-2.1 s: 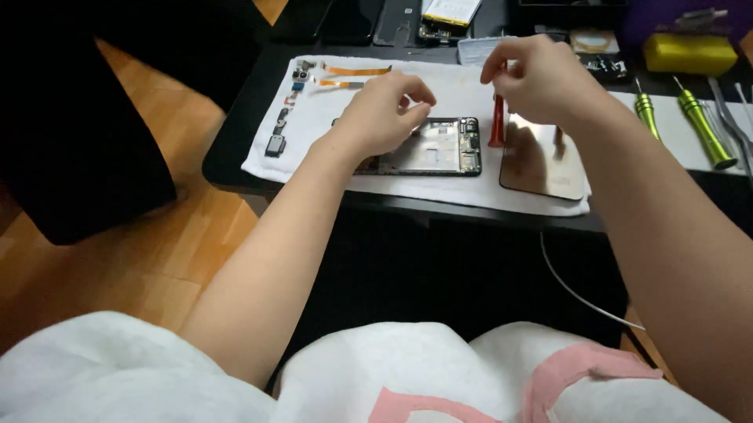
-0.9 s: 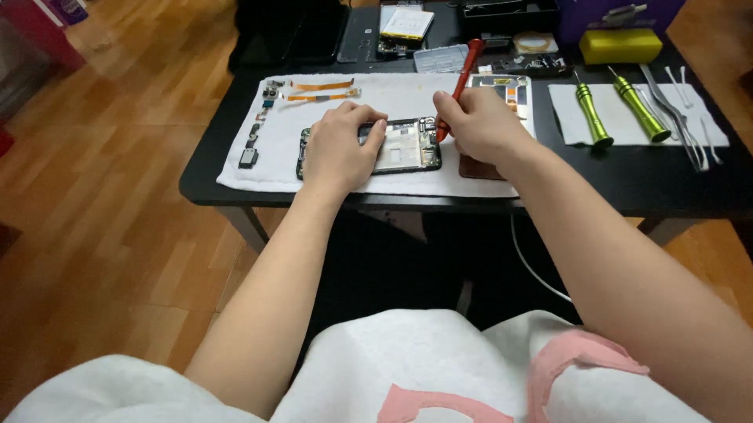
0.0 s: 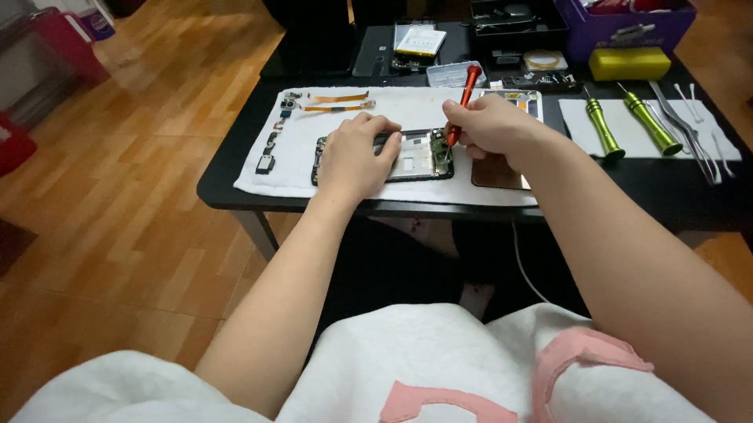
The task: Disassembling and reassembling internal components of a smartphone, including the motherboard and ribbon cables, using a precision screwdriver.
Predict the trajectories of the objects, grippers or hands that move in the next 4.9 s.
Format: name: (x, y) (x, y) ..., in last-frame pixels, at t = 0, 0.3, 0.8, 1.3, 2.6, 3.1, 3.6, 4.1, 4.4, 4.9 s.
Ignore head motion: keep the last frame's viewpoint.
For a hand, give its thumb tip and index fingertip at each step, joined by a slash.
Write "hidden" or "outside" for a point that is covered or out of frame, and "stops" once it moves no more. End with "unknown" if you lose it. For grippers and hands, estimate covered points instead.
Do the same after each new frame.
red precision screwdriver: (462, 106) (471, 100) (475, 98) (487, 94) stops
small green circuit board: (440, 152) (440, 152) (436, 142) (437, 144) (439, 144) (436, 141) (427, 118) (323, 114) (319, 122) (331, 124)
left hand: (399, 133)/(399, 132) (414, 137)/(406, 124) (452, 148)/(452, 132) (451, 149)/(447, 126) (441, 153)/(445, 125) (444, 147)/(442, 122) (434, 104)/(429, 80) (312, 105)/(309, 94) (303, 120)/(297, 108) (335, 152)/(336, 133)
right hand: (444, 104)/(460, 126) (454, 92)/(461, 123) (460, 87)/(460, 115) (469, 83)/(466, 118) (466, 97)/(461, 120) stops

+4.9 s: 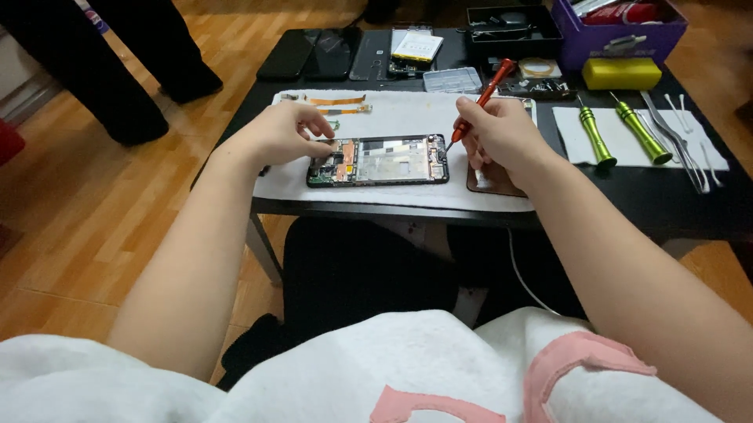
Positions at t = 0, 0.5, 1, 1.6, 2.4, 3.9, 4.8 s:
left hand: (332, 154)/(334, 135) (328, 159)/(332, 140) (327, 157)/(328, 140) (315, 139)/(320, 134) (305, 142)/(313, 149) (316, 161)/(329, 141) (351, 193)/(343, 139)

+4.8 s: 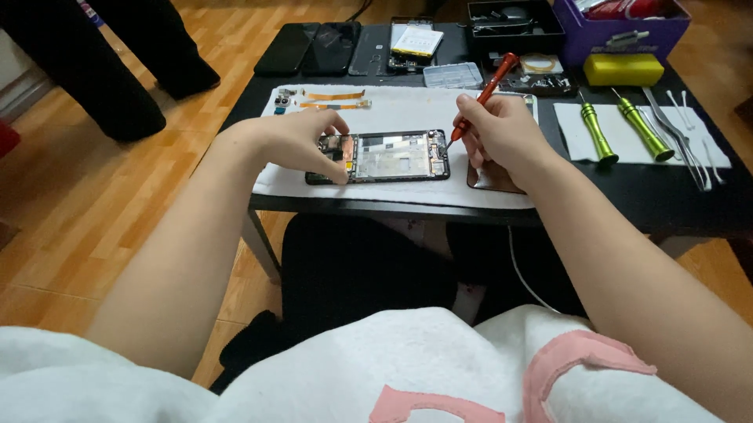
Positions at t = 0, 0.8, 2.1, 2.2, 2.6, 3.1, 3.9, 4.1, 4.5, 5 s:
red precision screwdriver: (482, 98) (508, 84) (391, 98) (391, 97) (377, 98) (371, 98) (361, 105) (367, 110) (368, 99) (379, 98)
opened smartphone chassis: (379, 156) (401, 149) (399, 143) (398, 143) (387, 152) stops
left hand: (349, 188)/(341, 134) (354, 185)/(363, 100) (382, 178)/(365, 106) (381, 183)/(370, 109) (335, 163)/(360, 116) (356, 164)/(358, 120) (336, 164)/(361, 129) (318, 151)/(345, 124) (345, 151)/(355, 132) (338, 156)/(363, 165)
right hand: (460, 100)/(453, 120) (487, 79)/(475, 105) (366, 116)/(376, 120) (365, 117)/(376, 122) (357, 133)/(369, 134) (328, 108)/(353, 140) (356, 153)/(356, 150) (364, 159)/(357, 159) (334, 121)/(360, 151) (361, 157)/(368, 141)

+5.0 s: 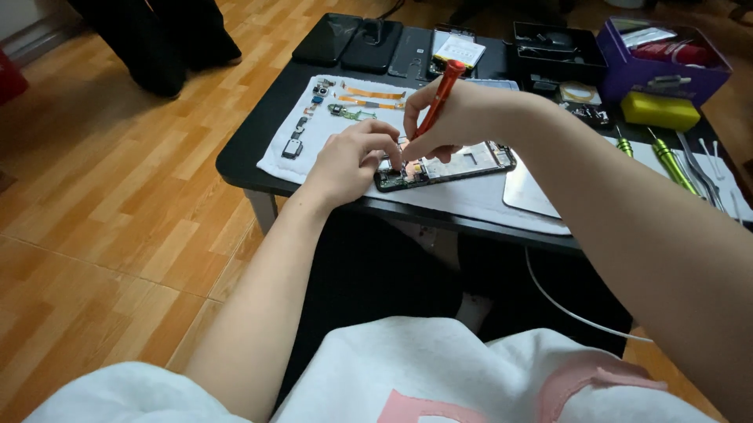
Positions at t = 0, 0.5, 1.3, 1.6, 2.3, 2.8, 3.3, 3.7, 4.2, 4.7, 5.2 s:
red precision screwdriver: (434, 106) (434, 109) (439, 115) (437, 113) (436, 119) (433, 112) (433, 108) (438, 111) (443, 115) (447, 115) (470, 130)
left hand: (375, 156)/(399, 169) (376, 154)/(401, 170) (379, 155)/(403, 167) (377, 156)/(404, 166) (379, 156)/(401, 167) (379, 153)/(401, 166) (375, 153)/(402, 164) (377, 154)/(401, 161) (376, 154)/(401, 164) (378, 161)/(403, 170) (404, 169)/(405, 164)
right hand: (405, 161)/(414, 147) (387, 121)/(419, 149) (408, 144)/(415, 161) (398, 140)/(424, 156) (422, 163)/(406, 163) (408, 152)/(391, 151) (406, 152)/(418, 144) (396, 108)/(415, 152) (411, 154)/(417, 151) (426, 153)/(413, 158) (436, 157)/(427, 144)

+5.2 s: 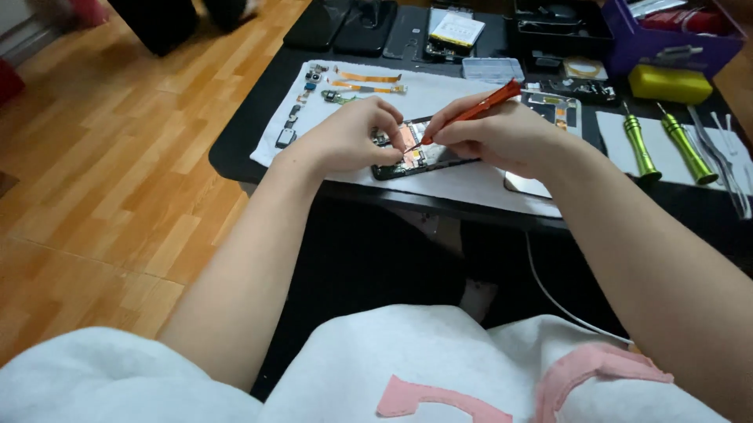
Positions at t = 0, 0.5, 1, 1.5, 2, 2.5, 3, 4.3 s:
right hand: (433, 144)/(424, 130) (440, 144)/(431, 131) (436, 145)/(430, 132) (430, 135)/(439, 134) (435, 136)/(436, 127) (439, 132)/(439, 122) stops

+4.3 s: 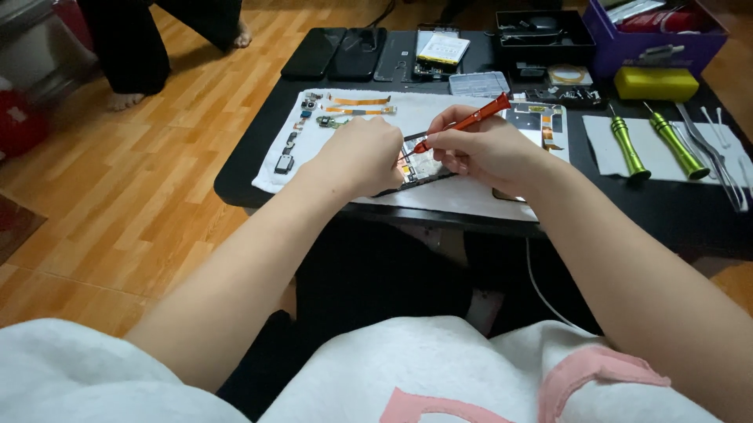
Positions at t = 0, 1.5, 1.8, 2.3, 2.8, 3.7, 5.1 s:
red precision screwdriver: (459, 125) (567, 88) (627, 51) (505, 85) (496, 91) (494, 83) (498, 84)
left hand: (387, 163)/(382, 175) (392, 150)/(386, 156) (434, 108)/(417, 113) (460, 93)/(459, 95) (457, 93)/(456, 96) (459, 84)/(472, 89) (447, 89)/(472, 96)
right hand: (427, 142)/(425, 133) (528, 78)/(534, 79) (616, 21)/(578, 44) (497, 94)/(486, 76) (514, 96)/(481, 86) (496, 80)/(483, 77) (508, 77)/(486, 73)

